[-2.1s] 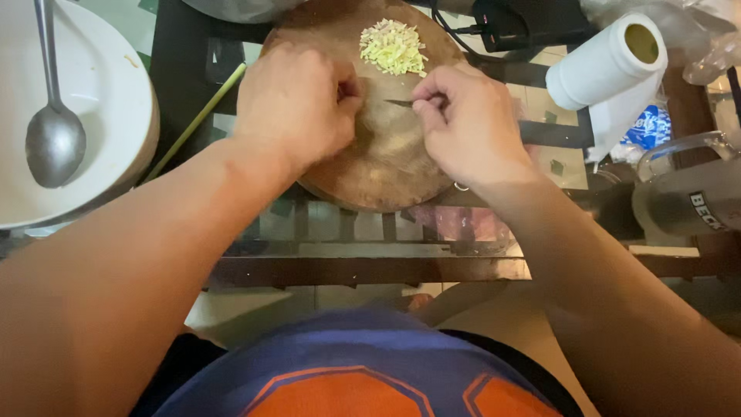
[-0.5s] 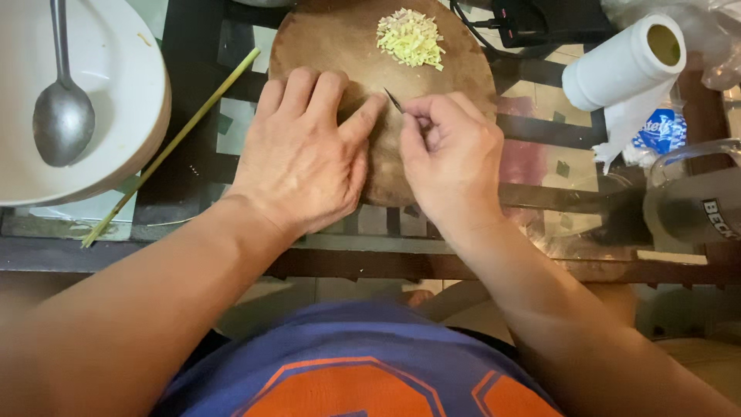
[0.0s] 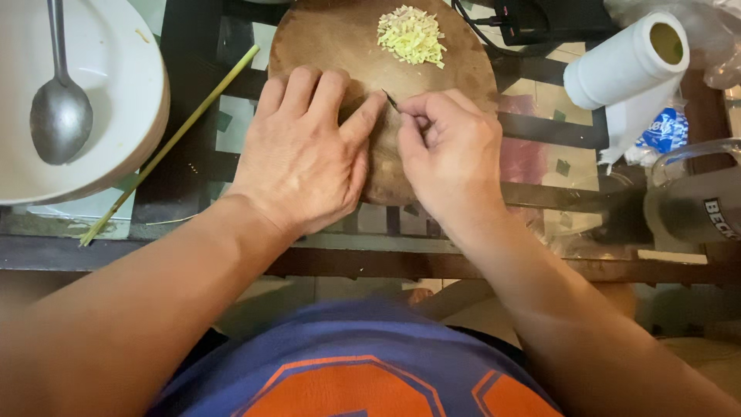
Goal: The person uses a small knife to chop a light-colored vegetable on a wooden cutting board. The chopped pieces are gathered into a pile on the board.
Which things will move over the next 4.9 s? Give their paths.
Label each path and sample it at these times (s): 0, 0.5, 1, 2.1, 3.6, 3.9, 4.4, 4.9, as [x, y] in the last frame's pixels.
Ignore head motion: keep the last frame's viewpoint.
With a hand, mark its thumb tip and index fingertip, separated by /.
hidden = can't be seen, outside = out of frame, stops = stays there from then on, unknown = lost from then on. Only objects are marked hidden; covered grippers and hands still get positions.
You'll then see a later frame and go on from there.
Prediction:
small knife: [395, 104] [393, 103] [391, 100] [560, 58] [395, 99] stops
left hand: [363, 146]/[375, 92] [365, 148]/[374, 93] [368, 141]/[367, 100] [358, 155]/[365, 119] [353, 141]/[370, 92] stops
right hand: [410, 119]/[398, 113] [410, 119]/[399, 113] [407, 111]/[394, 108] [546, 73]/[556, 71] [410, 108]/[404, 108] [406, 111]/[398, 108] [405, 111]/[396, 106] [406, 109]/[397, 114]

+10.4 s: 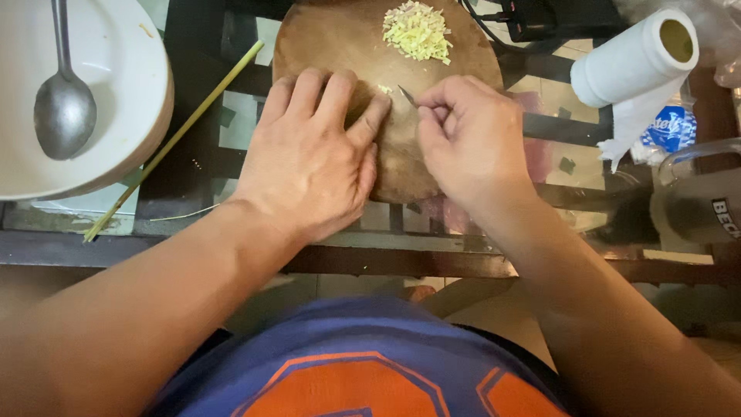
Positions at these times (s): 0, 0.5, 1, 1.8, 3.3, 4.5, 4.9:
small knife: [410, 98] [397, 98] [393, 98] [411, 104] [395, 97] [401, 88] [398, 101]
right hand: [429, 113]/[416, 107] [418, 110]/[406, 106] [413, 111]/[400, 108] [432, 119]/[418, 111] [414, 112]/[399, 108] [421, 103]/[408, 97] [418, 110]/[405, 107]

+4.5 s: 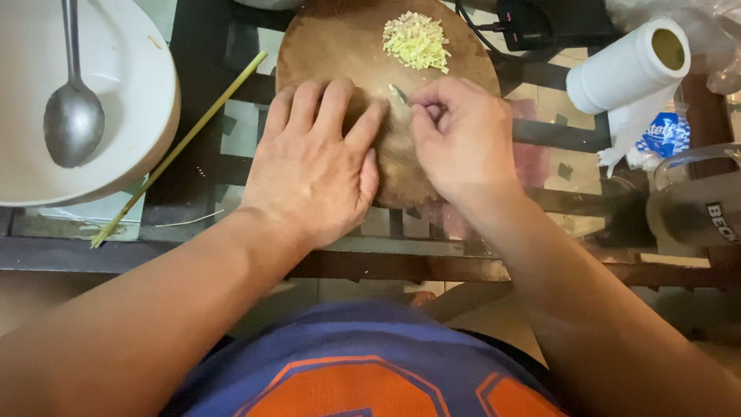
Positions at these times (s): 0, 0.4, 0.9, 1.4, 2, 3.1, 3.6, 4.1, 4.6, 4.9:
small knife: [402, 96] [399, 109] [405, 89] [418, 76] [415, 80] [427, 93] [410, 107] [407, 104] [398, 92] [400, 95]
green lemongrass stalk: [179, 148] [179, 148] [179, 148] [179, 148] [179, 148] hidden hidden [282, 143] stops
left hand: [374, 161]/[375, 104] [374, 158]/[380, 99] [355, 172]/[359, 110] [354, 171]/[360, 111] [361, 124]/[350, 122] [353, 136]/[363, 93] [361, 124]/[371, 111] stops
right hand: [421, 111]/[408, 105] [418, 118]/[405, 115] [422, 94]/[411, 95] [438, 85]/[424, 85] [433, 93]/[423, 83] [440, 108]/[433, 104] [427, 123]/[418, 121] [423, 119]/[417, 117] [419, 105]/[412, 105] [420, 112]/[413, 112]

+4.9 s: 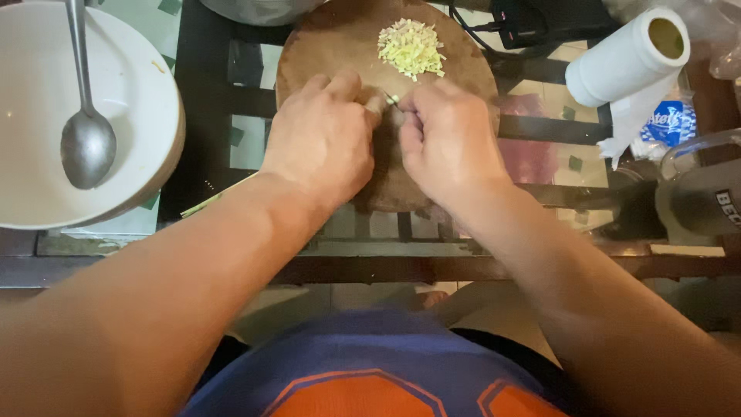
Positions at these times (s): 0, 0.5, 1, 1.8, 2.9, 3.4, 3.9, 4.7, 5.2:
small knife: [395, 102] [394, 106] [403, 117] [390, 111] [395, 116] [387, 123] [384, 123] [390, 118] [394, 114]
green lemongrass stalk: [285, 156] [283, 158] [277, 163] [264, 164] [248, 113] [250, 123] [246, 130] [240, 141] [240, 141]
left hand: [359, 132]/[365, 121] [355, 138]/[369, 121] [353, 132]/[364, 124] [340, 125]/[354, 123] [295, 75]/[320, 57] [298, 97]/[319, 75] [287, 95]/[299, 62] [347, 110]/[367, 108] [355, 136]/[365, 116]
right hand: [415, 118]/[408, 118] [411, 114]/[406, 118] [422, 133]/[410, 130] [409, 127]/[395, 120] [412, 131]/[402, 125] [407, 135]/[395, 129] [410, 130]/[395, 126] [410, 130]/[407, 126] [414, 127]/[410, 124]

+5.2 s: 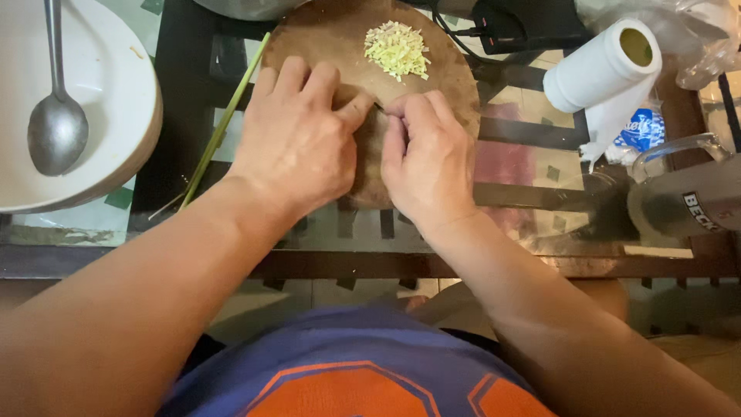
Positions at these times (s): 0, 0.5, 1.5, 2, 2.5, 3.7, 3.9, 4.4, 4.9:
small knife: [380, 108] [380, 106] [384, 107] [399, 106] [383, 108] [381, 106] [382, 104] [394, 104] [382, 103]
left hand: [341, 129]/[351, 109] [367, 153]/[357, 106] [367, 157]/[359, 103] [367, 157]/[360, 102] [367, 155]/[360, 104] [365, 156]/[364, 103] [367, 155]/[360, 103] [368, 155]/[365, 98] [366, 155]/[365, 96]
right hand: [399, 121]/[395, 119] [403, 120]/[398, 116] [402, 114]/[400, 117] [418, 119]/[407, 121] [401, 123]/[393, 119] [400, 119]/[394, 120] [397, 116]/[395, 118] [413, 119]/[401, 113] [404, 116]/[397, 116]

